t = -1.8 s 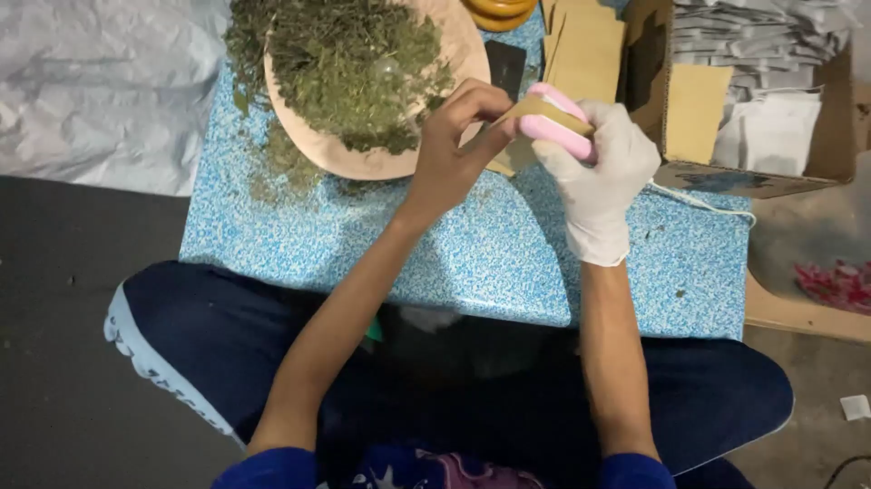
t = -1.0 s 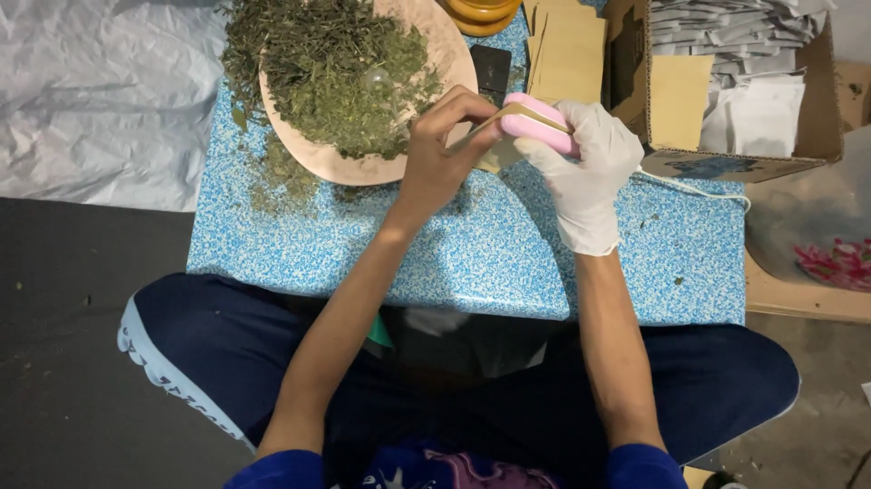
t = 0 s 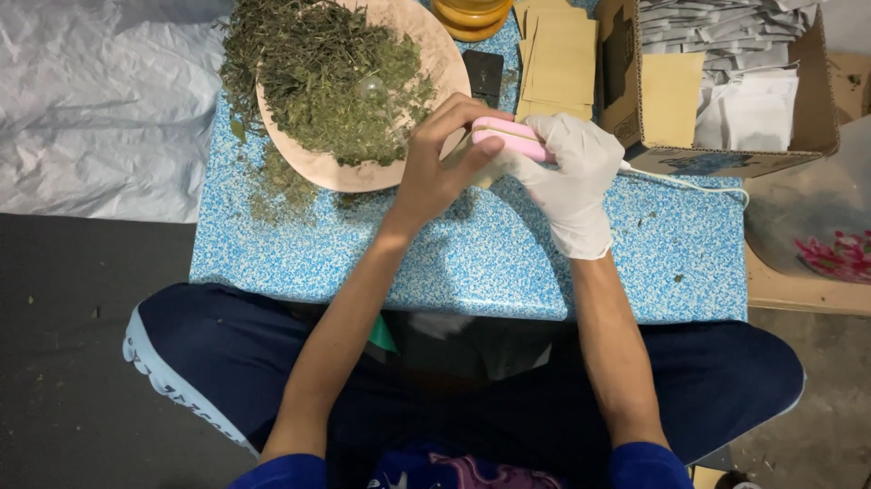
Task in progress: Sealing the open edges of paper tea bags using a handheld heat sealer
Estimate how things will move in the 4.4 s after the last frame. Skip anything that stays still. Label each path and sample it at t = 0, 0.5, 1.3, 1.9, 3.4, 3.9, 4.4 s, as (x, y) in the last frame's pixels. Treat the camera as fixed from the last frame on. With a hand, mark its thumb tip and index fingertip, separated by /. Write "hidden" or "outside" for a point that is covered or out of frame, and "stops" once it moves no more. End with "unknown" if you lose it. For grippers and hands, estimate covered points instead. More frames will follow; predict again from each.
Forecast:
pink handheld heat sealer: (510, 139) (512, 139) (524, 133) (530, 133) (536, 130) (539, 130) (545, 127)
brown paper tea pouch: (486, 166) (486, 166) (489, 163) (489, 162) (483, 149) (479, 144) (471, 139)
left hand: (505, 141)/(512, 118) (503, 141)/(504, 121) (497, 141)/(485, 151) (500, 139)/(486, 152) (485, 127)/(474, 145) (478, 120)/(469, 135) (467, 115)/(459, 131)
right hand: (487, 139)/(518, 133) (493, 137)/(520, 138) (506, 139)/(532, 124) (510, 140)/(535, 119) (513, 140)/(541, 122) (514, 139)/(541, 117) (522, 134)/(546, 119)

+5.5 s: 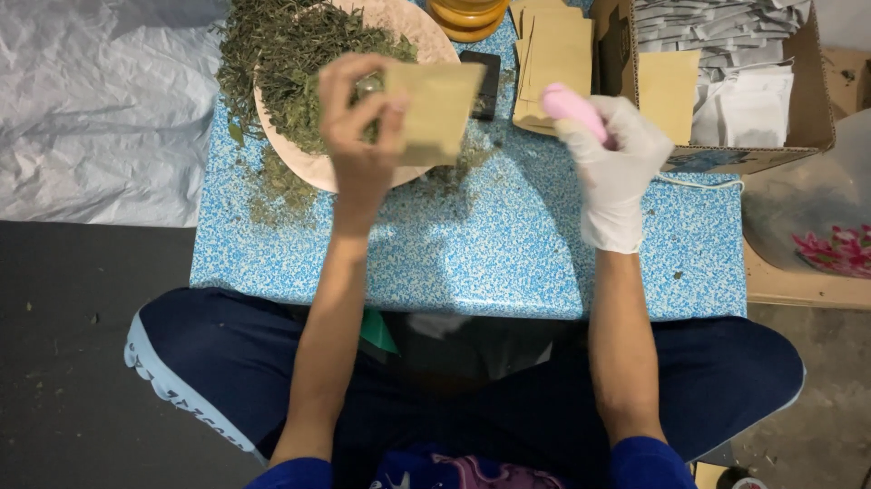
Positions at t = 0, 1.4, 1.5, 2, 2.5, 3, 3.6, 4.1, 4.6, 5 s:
pink handheld heat sealer: (576, 114) (467, 181) (435, 221) (476, 168) (448, 190) (510, 149) (535, 132) (542, 134) (531, 154) (514, 129)
brown paper tea pouch: (433, 113) (435, 110) (430, 113) (430, 112) (430, 110) (452, 133) (463, 142) (484, 155) (488, 172) (471, 156)
left hand: (409, 93)/(410, 103) (412, 98)/(416, 99) (408, 101)/(414, 98) (410, 98)/(416, 94) (410, 97)/(415, 103) (429, 104)/(432, 131) (444, 116)/(441, 146) (476, 135)/(464, 151) (488, 158)/(469, 162) (465, 136)/(458, 126)
right hand: (555, 104)/(565, 109) (428, 198)/(442, 168) (417, 247)/(430, 175) (445, 184)/(471, 144) (429, 221)/(447, 163) (473, 170)/(510, 133) (500, 150)/(543, 125) (508, 147)/(551, 127) (491, 170)/(538, 140) (481, 149)/(533, 111)

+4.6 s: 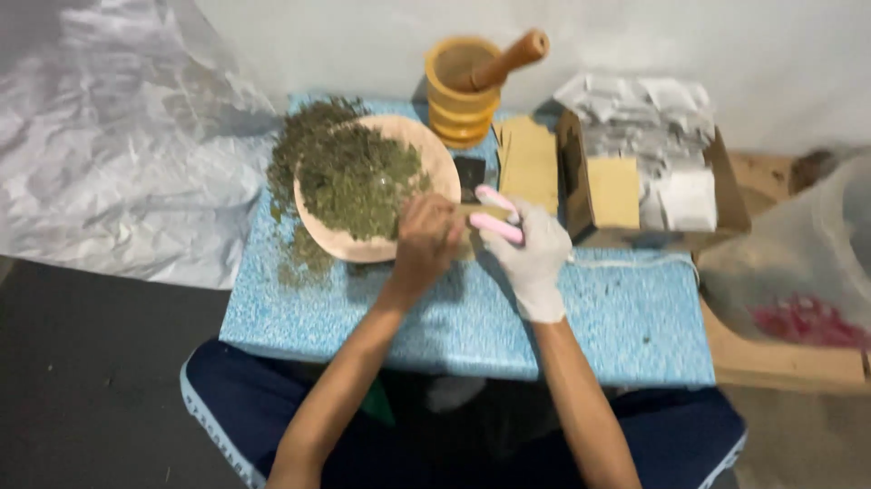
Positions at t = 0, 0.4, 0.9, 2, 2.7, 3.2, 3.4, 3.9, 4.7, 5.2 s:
pink handheld heat sealer: (498, 216) (484, 199) (468, 204) (460, 203) (455, 210) (454, 209) (466, 201) (464, 202) (469, 202) (472, 202)
brown paper tea pouch: (467, 231) (453, 219) (443, 223) (442, 225) (441, 233) (443, 234) (444, 227) stops
left hand: (466, 219)/(453, 224) (448, 203)/(444, 198) (437, 208)/(444, 199) (438, 203)/(446, 206) (447, 220)/(450, 201) (444, 209)/(445, 213) (455, 215)/(444, 218) (444, 204)/(439, 220) stops
right hand: (469, 229)/(503, 206) (460, 213)/(497, 186) (441, 226)/(472, 192) (436, 222)/(471, 198) (434, 229)/(464, 206) (436, 219)/(465, 205) (443, 207)/(474, 200) (443, 211)/(471, 201) (448, 211)/(476, 200) (450, 210)/(479, 200)

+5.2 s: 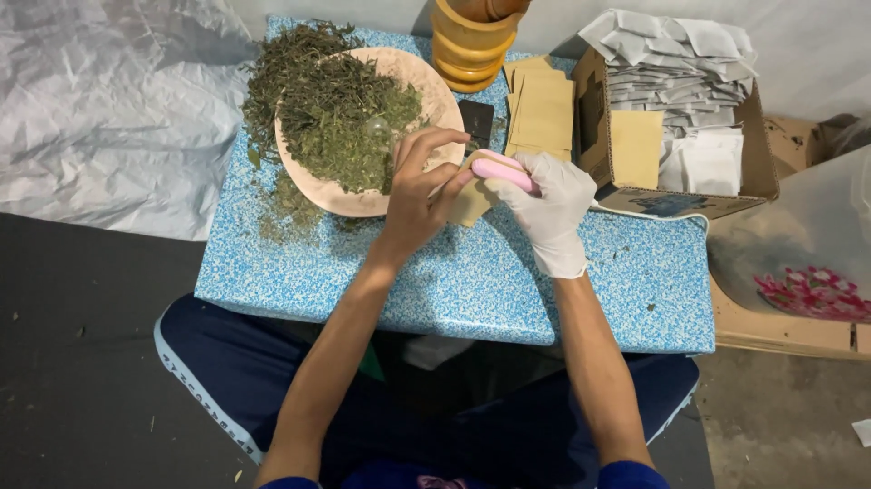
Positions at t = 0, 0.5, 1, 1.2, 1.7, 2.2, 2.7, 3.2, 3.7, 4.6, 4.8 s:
pink handheld heat sealer: (502, 171) (506, 170) (508, 170) (508, 170) (511, 168) (513, 167) (517, 166) (518, 167) (520, 166) stops
brown paper tea pouch: (471, 196) (468, 191) (470, 188) (468, 188) (465, 184) (463, 179) (462, 177) stops
left hand: (473, 166)/(464, 183) (471, 162)/(459, 182) (468, 163)/(457, 182) (467, 162)/(458, 183) (463, 159)/(456, 177) (456, 155)/(448, 175) (454, 154)/(446, 171) (445, 150)/(438, 171) stops
right hand: (477, 180)/(509, 169) (480, 180)/(512, 168) (480, 181)/(514, 169) (483, 182)/(515, 170) (485, 180)/(517, 168) (487, 180)/(519, 167) (491, 176)/(522, 167) (492, 177)/(524, 166) stops

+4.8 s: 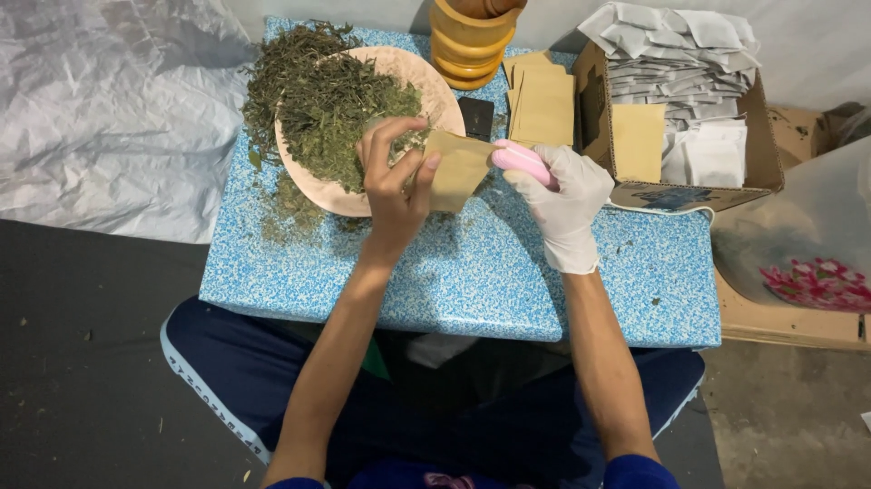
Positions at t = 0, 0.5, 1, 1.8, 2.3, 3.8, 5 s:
pink handheld heat sealer: (523, 162) (537, 156) (534, 155) (530, 155) (526, 157) (517, 160) (499, 166)
brown paper tea pouch: (456, 168) (439, 159) (441, 161) (459, 170) (459, 171) (486, 179) (471, 191)
left hand: (437, 148)/(434, 169) (413, 140)/(420, 157) (421, 142)/(423, 163) (437, 149)/(442, 168) (441, 149)/(435, 174) (478, 163)/(465, 191) (464, 162)/(465, 185)
right hand: (495, 175)/(528, 161) (510, 171)/(539, 154) (509, 182)/(535, 150) (502, 178)/(534, 141) (494, 181)/(535, 142) (486, 184)/(526, 153) (475, 188)/(509, 161)

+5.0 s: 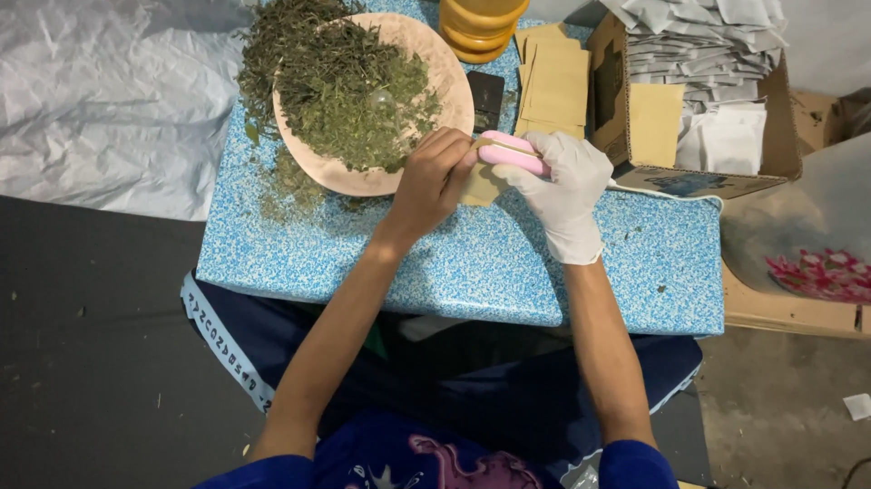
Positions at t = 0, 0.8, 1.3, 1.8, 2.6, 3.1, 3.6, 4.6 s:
pink handheld heat sealer: (512, 152) (494, 167) (497, 169) (493, 169) (512, 162) (516, 163) stops
brown paper tea pouch: (482, 177) (473, 196) (481, 195) (479, 199) (489, 189) (493, 188) (487, 182) (484, 177)
left hand: (476, 147)/(475, 170) (485, 171)/(490, 167) (495, 173)/(494, 171) (494, 172)/(489, 171) (499, 173)/(492, 174) (495, 168)/(492, 175) (492, 162)/(483, 172) (485, 159)/(473, 168)
right hand: (486, 174)/(522, 147) (474, 175)/(503, 161) (533, 156)/(525, 166) (514, 158)/(528, 175) (546, 139)/(537, 172) (549, 143)/(541, 168) (551, 143)/(542, 166) (558, 140)/(549, 171)

